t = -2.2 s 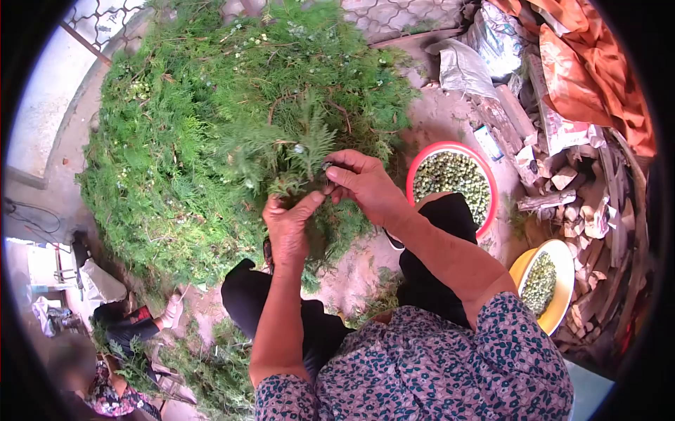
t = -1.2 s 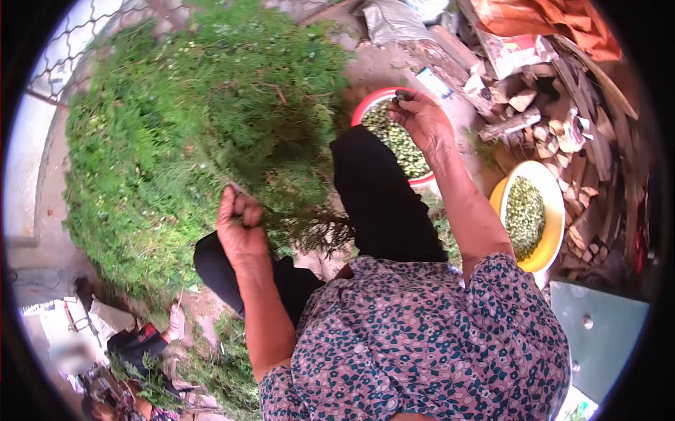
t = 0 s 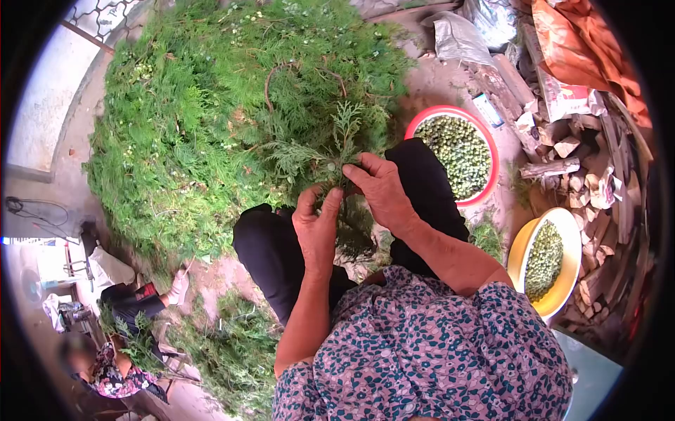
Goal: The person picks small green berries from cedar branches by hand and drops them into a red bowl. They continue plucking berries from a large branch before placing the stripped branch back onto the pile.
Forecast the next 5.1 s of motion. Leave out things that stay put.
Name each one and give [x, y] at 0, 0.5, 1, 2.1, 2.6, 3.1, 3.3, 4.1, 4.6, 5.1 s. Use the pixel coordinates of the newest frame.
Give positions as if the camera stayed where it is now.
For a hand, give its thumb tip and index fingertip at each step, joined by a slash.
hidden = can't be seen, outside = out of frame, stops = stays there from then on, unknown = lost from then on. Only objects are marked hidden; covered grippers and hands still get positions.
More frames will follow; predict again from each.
leafy cedar branch: [335, 187] [339, 198] [338, 202] [319, 201] [318, 208] [323, 205] [323, 206] [324, 210] [325, 210] [322, 204]
left hand: [335, 191]/[335, 186] [338, 193]/[341, 196] [319, 201]/[316, 194] [289, 214]/[299, 199] [309, 214]/[301, 206] [316, 216]/[308, 210] [321, 216]/[311, 212] [324, 218]/[317, 209] [328, 214]/[322, 209] [319, 213]/[316, 212]
right hand: [349, 166]/[344, 169] [342, 189]/[336, 180] [374, 140]/[367, 141] [359, 175]/[356, 178] [336, 187]/[327, 181] [359, 159]/[352, 153] [354, 171]/[344, 168] [338, 207]/[337, 196] [340, 204]/[337, 195] [362, 174]/[348, 162]

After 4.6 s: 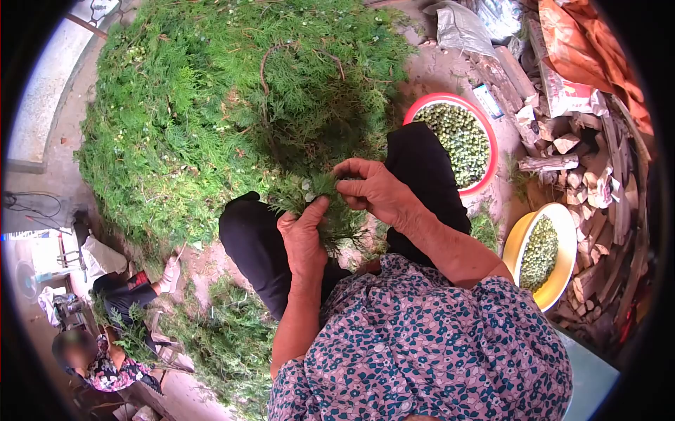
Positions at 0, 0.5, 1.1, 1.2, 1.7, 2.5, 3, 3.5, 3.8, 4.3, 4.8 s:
handful of small green berries: hidden [354, 156] hidden hidden hidden hidden hidden hidden hidden hidden [351, 175]
left hand: [325, 199]/[319, 194] [315, 198]/[312, 197] [312, 212]/[305, 200] [309, 204]/[315, 202] [316, 205]/[323, 202] [318, 201]/[314, 192] [319, 201]/[313, 190] [321, 199]/[316, 189] [330, 201]/[331, 198] [327, 205]/[328, 196] [317, 206]/[321, 199]
right hand: [338, 189]/[335, 179] [363, 157]/[348, 144] [359, 166]/[344, 153] [336, 183]/[333, 176] [337, 186]/[331, 186] [335, 199]/[332, 194] [334, 188]/[329, 184] [342, 181]/[336, 175] [351, 168]/[346, 165] [335, 199]/[335, 187] [348, 174]/[342, 172]

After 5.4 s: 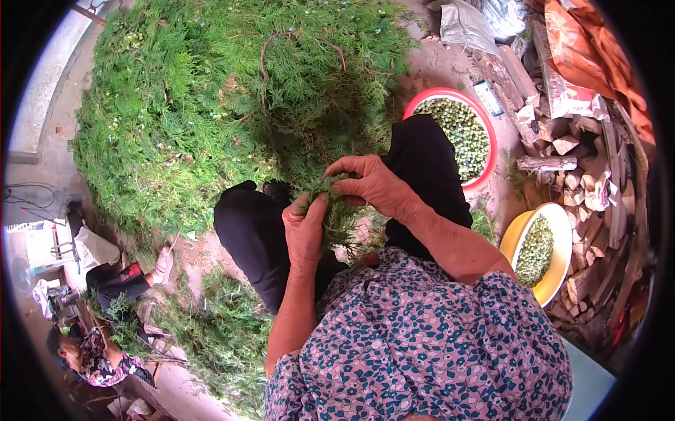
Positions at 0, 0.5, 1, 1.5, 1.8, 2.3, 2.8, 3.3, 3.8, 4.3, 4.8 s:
leafy cedar branch: [322, 186] [322, 186] [323, 186] [320, 182] [330, 158] [344, 159] [325, 155] [317, 148] [340, 127] [286, 133] [293, 163]
handful of small green berries: hidden hidden [343, 181] [394, 142] [424, 120] hidden hidden hidden hidden hidden hidden
left hand: [323, 196]/[329, 192] [321, 195]/[326, 193] [316, 199]/[320, 193] [323, 197]/[329, 196] [301, 186]/[305, 185] [286, 171]/[294, 180] [252, 140]/[259, 148] [238, 91]/[256, 83] [324, 164]/[305, 146] [296, 160]/[296, 167] [242, 166]/[252, 154]
right hand: [333, 187]/[326, 179] [335, 188]/[328, 179] [343, 177]/[335, 174] [339, 181]/[336, 177] [433, 106]/[423, 99] [486, 123]/[480, 117] [503, 123]/[500, 119] [326, 153]/[329, 120] [292, 85]/[314, 90] [289, 57]/[286, 46] [345, 136]/[337, 131]

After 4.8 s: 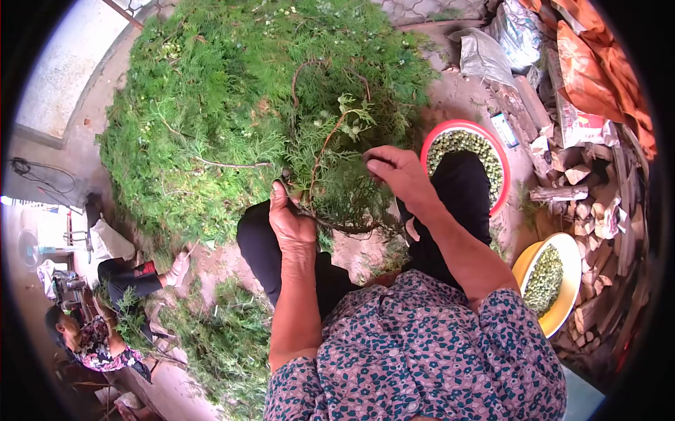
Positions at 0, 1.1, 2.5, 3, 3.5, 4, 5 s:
leafy cedar branch: [322, 184] [326, 189] [311, 236] [320, 204] [318, 207] [325, 209] [315, 214]
left hand: [275, 183]/[285, 173] [306, 208]/[286, 190] [295, 198]/[305, 189] [299, 207]/[303, 192] [310, 221]/[299, 204] [322, 224]/[303, 213] [303, 216]/[278, 209]
right hand: [370, 164]/[363, 159] [295, 145]/[297, 143] [282, 204]/[274, 192] [356, 141]/[354, 134] [325, 159]/[325, 147] [355, 111]/[347, 110] [368, 153]/[367, 151]

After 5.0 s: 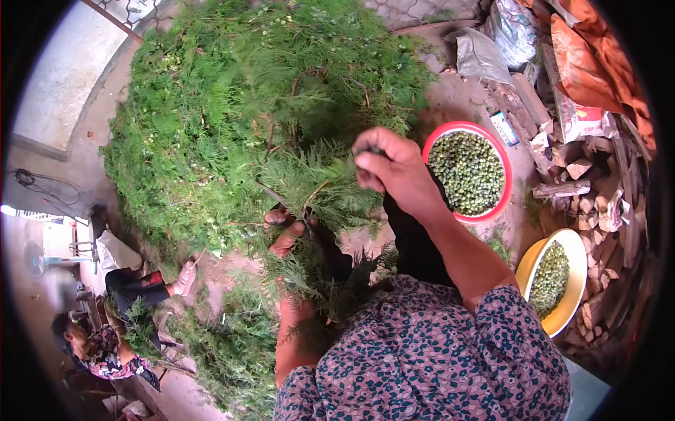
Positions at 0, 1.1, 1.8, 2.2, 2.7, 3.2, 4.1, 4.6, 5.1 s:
leafy cedar branch: [314, 221] [323, 219] [314, 214] [307, 213] [281, 212] [280, 221] [312, 250] [317, 248] [319, 250]
left hand: [303, 224]/[278, 217] [319, 206]/[294, 199] [305, 189]/[284, 181] [290, 192]/[286, 185] [255, 191]/[246, 189] [257, 197]/[243, 193] [310, 224]/[305, 210] [319, 214]/[320, 208] [326, 219]/[325, 210]
right hand: [360, 160]/[359, 158] [460, 144]/[458, 142] [435, 148]/[431, 140] [306, 224]/[304, 216] [454, 141]/[452, 134] [476, 152]/[475, 143] [289, 221]/[286, 211] [299, 194]/[296, 195] [289, 201]/[286, 200]

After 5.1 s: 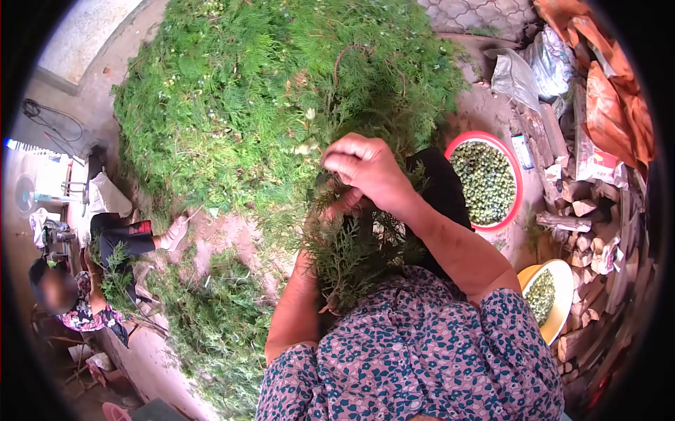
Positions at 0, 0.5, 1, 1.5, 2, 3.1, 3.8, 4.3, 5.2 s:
handful of small green berries: hidden hidden hidden hidden [378, 150] [376, 136] [379, 133] [378, 151] [376, 181]
left hand: [361, 189]/[360, 181] [353, 202]/[345, 185] [310, 188]/[302, 174] [311, 172]/[308, 173] [312, 174]/[311, 172] [308, 182]/[309, 177] [308, 179]/[309, 187] [318, 181]/[321, 181] [337, 167]/[341, 164]
right hand: [332, 161]/[328, 160] [339, 186]/[338, 175] [329, 196]/[334, 187] [339, 159]/[328, 150] [365, 125]/[361, 121] [350, 104]/[343, 105] [361, 105]/[357, 104] [326, 171]/[326, 162] [356, 158]/[351, 156]

